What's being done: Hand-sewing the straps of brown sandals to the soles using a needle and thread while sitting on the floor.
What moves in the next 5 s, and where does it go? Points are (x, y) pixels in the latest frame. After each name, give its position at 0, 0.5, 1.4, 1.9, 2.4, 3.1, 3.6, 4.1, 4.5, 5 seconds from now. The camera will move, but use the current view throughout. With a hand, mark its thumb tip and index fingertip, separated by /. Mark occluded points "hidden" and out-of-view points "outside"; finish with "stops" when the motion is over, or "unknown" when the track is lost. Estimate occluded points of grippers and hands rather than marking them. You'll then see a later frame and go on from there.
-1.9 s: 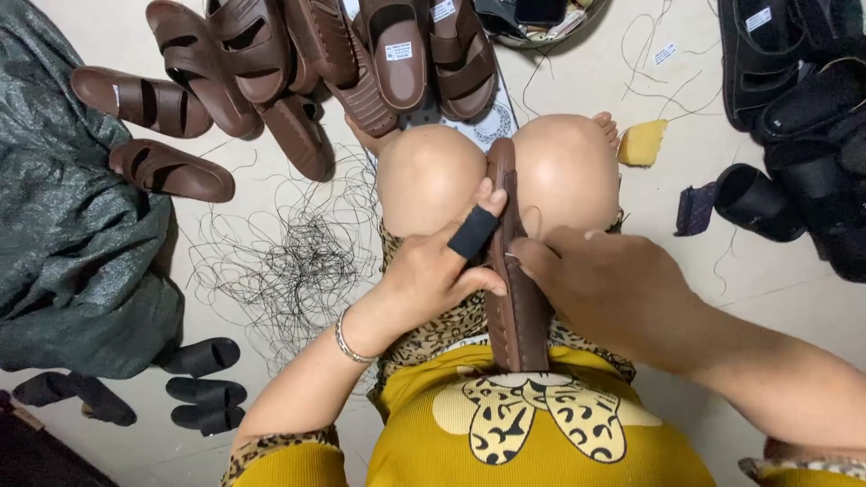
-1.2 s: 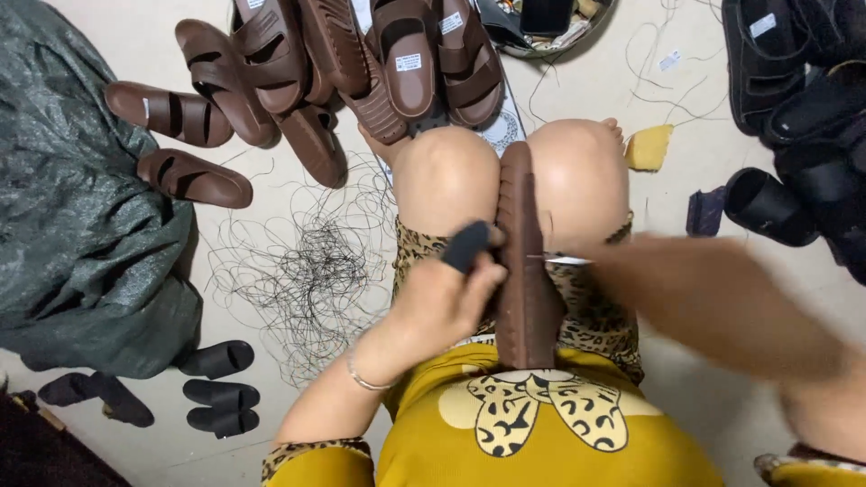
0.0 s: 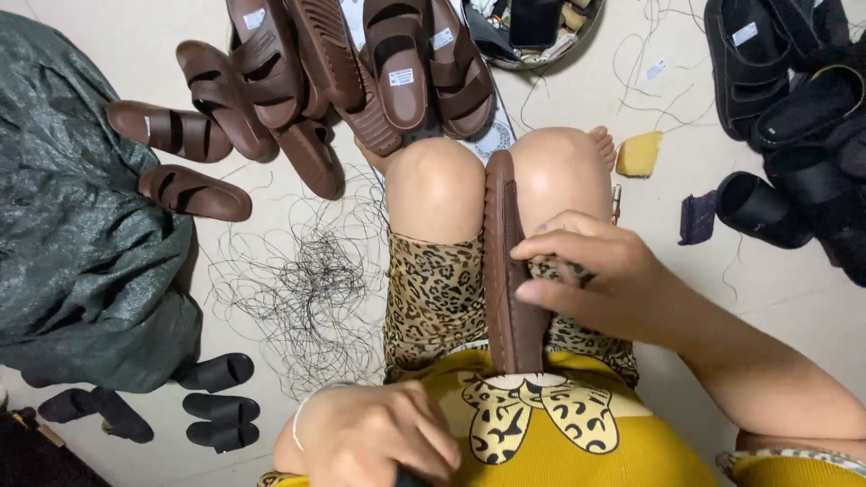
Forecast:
brown sandal: (513, 264) (513, 264) (513, 264) (513, 264) (513, 264) (509, 285) (508, 306) (505, 284) stops
sewing awl: (579, 272) (590, 281) (577, 281) (570, 281) (749, 217) (558, 347) (683, 278) (563, 288) (491, 278) (541, 290)
dark sewing thread: (507, 291) (522, 287) (545, 247) (515, 254) (448, 234) hidden hidden (562, 284) (562, 284) (480, 291)
left hand: outside/(370, 465) outside/(399, 484) (472, 298)/(428, 321) (433, 130)/(450, 100) (291, 147)/(290, 153) (526, 402)/(495, 299) (480, 364)/(463, 328) (502, 317)/(499, 219) (510, 312)/(496, 215) (489, 295)/(489, 293)
right hand: (523, 292)/(514, 252) (539, 299)/(525, 261) (792, 119)/(799, 90) (560, 312)/(541, 310) (692, 203)/(683, 193) (516, 339)/(533, 291) (656, 288)/(677, 228) (584, 309)/(540, 282) (519, 284)/(532, 282) (536, 295)/(540, 258)

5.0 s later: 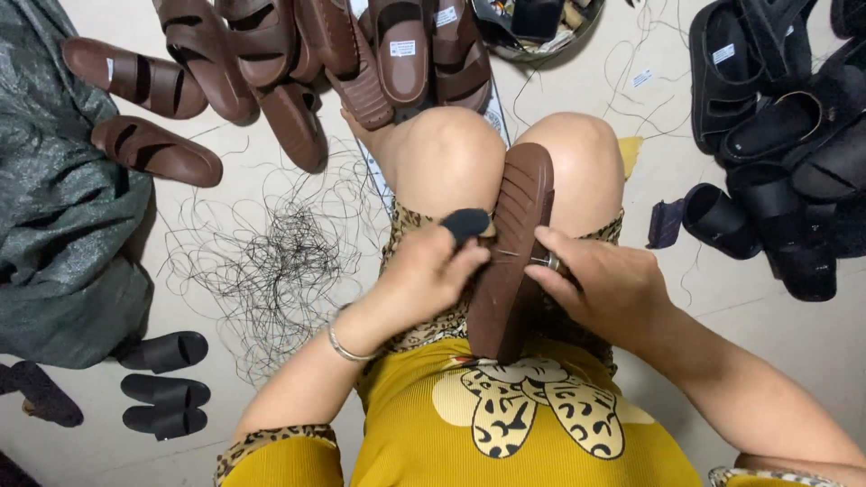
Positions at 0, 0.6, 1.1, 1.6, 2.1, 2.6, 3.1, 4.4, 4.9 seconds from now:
sewing awl: (544, 260) (606, 270) (619, 269) (631, 269) (627, 221) (575, 255) (522, 240) hidden hidden
dark sewing thread: (495, 248) (558, 259) (558, 256) (559, 253) (554, 221) (594, 215) (594, 215) (590, 231) (570, 233)
left hand: (496, 259)/(494, 258) (455, 266)/(444, 255) (494, 327)/(466, 341) (492, 262)/(518, 254) (398, 50)/(432, 72) (507, 279)/(506, 168) (514, 270)/(504, 164) (397, 217)/(391, 192) (477, 278)/(452, 297)
right hand: (538, 265)/(546, 227) (575, 280)/(565, 292) (514, 286)/(505, 270) (608, 262)/(604, 217) (613, 222)/(584, 270) (576, 280)/(540, 245) (569, 260)/(541, 242) (586, 285)/(570, 281) unknown

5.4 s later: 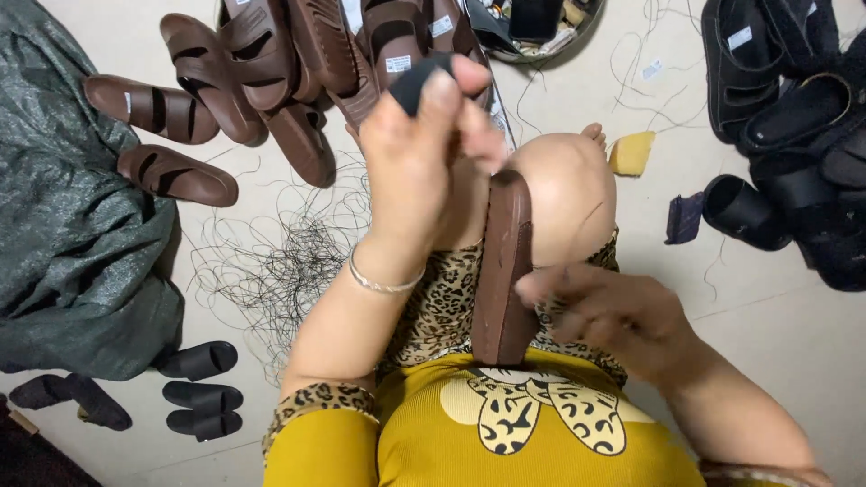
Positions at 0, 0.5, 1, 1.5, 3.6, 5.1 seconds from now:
sewing awl: hidden hidden (552, 268) (543, 266) hidden (516, 256)
dark sewing thread: (568, 237) (558, 251) (576, 244) (468, 254) (541, 284) hidden
left hand: (444, 85)/(475, 80) (374, 176)/(368, 145) (505, 293)/(498, 193) (471, 311)/(489, 299) (501, 195)/(512, 168) (507, 290)/(496, 187)
right hand: (580, 314)/(561, 331) (618, 262)/(610, 259) (579, 296)/(534, 262) (537, 279)/(531, 241) (542, 309)/(533, 290) (531, 260)/(525, 235)

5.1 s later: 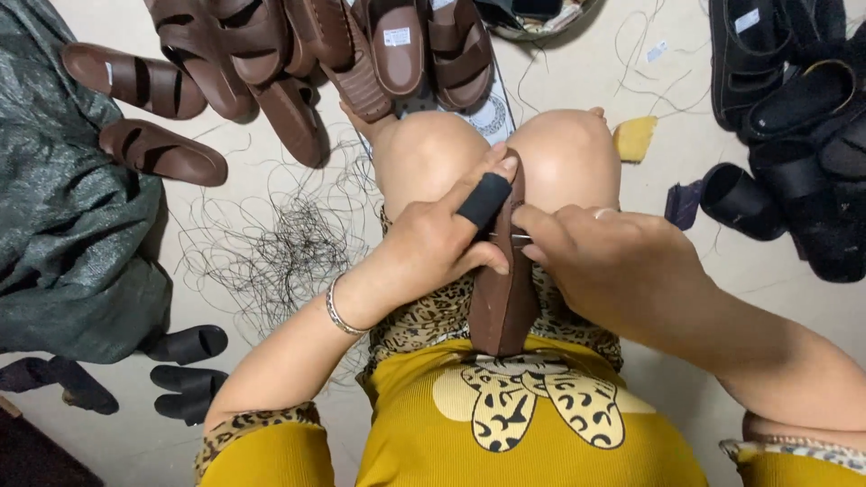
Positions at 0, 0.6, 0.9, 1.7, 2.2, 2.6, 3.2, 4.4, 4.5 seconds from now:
brown sandal: (503, 257) (515, 264) (517, 278) (517, 278) (517, 278) (517, 278) (517, 278) (518, 253) (516, 251)
sewing awl: (522, 237) (567, 253) (647, 252) (613, 245) (600, 286) (615, 252) (848, 124) (578, 244) (579, 237)
dark sewing thread: hidden (530, 242) (554, 250) (554, 249) (550, 270) (548, 249) (556, 230) (600, 207) (600, 207)
left hand: (512, 272)/(505, 164) (506, 259)/(505, 244) (472, 253)/(458, 240) (537, 308)/(531, 285) (480, 254)/(478, 242) (532, 294)/(515, 310) (478, 278)/(429, 302) (505, 244)/(508, 156) (511, 262)/(519, 153)
right hand: (537, 242)/(532, 215) (599, 260)/(571, 224) (612, 265)/(602, 247) (583, 259)/(573, 228) (580, 295)/(581, 320) (586, 262)/(557, 270) (798, 100)/(784, 102) (595, 268)/(545, 237) (597, 263)/(546, 233)

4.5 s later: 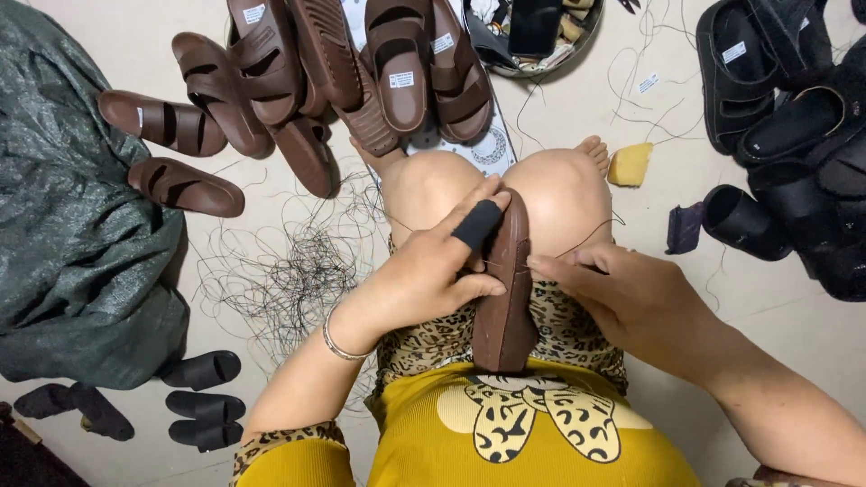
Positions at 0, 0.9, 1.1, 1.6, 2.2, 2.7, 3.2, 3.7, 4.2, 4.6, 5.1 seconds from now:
sewing awl: (568, 268) (567, 268) (572, 267) (537, 262) (557, 262) (574, 261) (539, 257) (635, 292) (660, 355) hidden hidden
dark sewing thread: (589, 237) (589, 237) (589, 237) (493, 257) (567, 255) (565, 253) (495, 252) (548, 265) (567, 263) (555, 263) (535, 258)
left hand: (503, 293)/(506, 193) (512, 291)/(511, 197) (516, 287)/(510, 198) (471, 275)/(475, 250) (465, 248)/(463, 210) (506, 285)/(508, 251) (486, 267)/(480, 216) (460, 258)/(452, 206) (472, 266)/(472, 231) (486, 278)/(491, 254) (491, 279)/(496, 260)
right hand: (588, 292)/(536, 265) (589, 296)/(537, 265) (590, 298)/(542, 265) (540, 270)/(540, 238) (713, 256)/(690, 220) (596, 281)/(545, 261) (545, 267)/(540, 243) (587, 304)/(582, 318) (602, 358)/(587, 361) (580, 278)/(568, 267) (567, 270)/(544, 262)

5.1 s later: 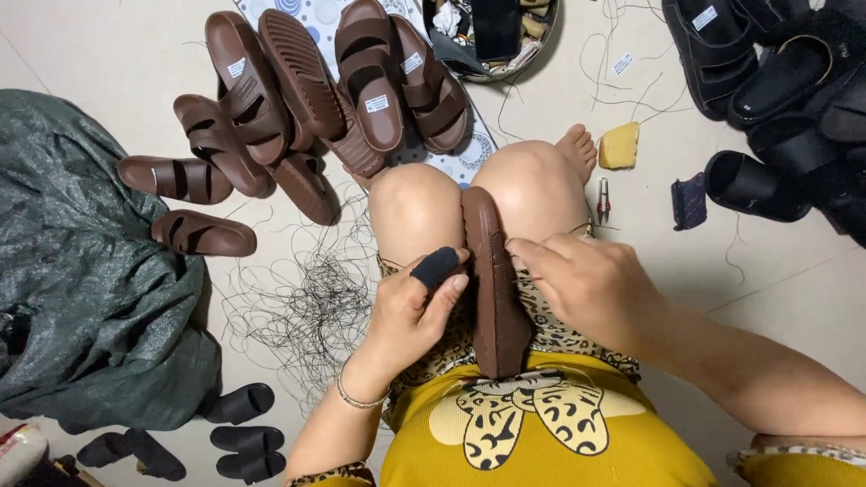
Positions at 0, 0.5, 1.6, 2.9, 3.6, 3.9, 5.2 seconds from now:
brown sandal: (495, 284) (488, 278) stops
sewing awl: hidden hidden hidden (514, 243) (622, 229) (523, 250) (563, 259)
dark sewing thread: (507, 250) (532, 247) (547, 225) (461, 250) (541, 246) (446, 256) (506, 264)
left hand: (463, 277)/(467, 258) (439, 326)/(425, 337) (449, 245)/(432, 166) (445, 297)/(451, 291) (421, 255)/(411, 226) (419, 256)/(415, 227) (512, 315)/(505, 337)

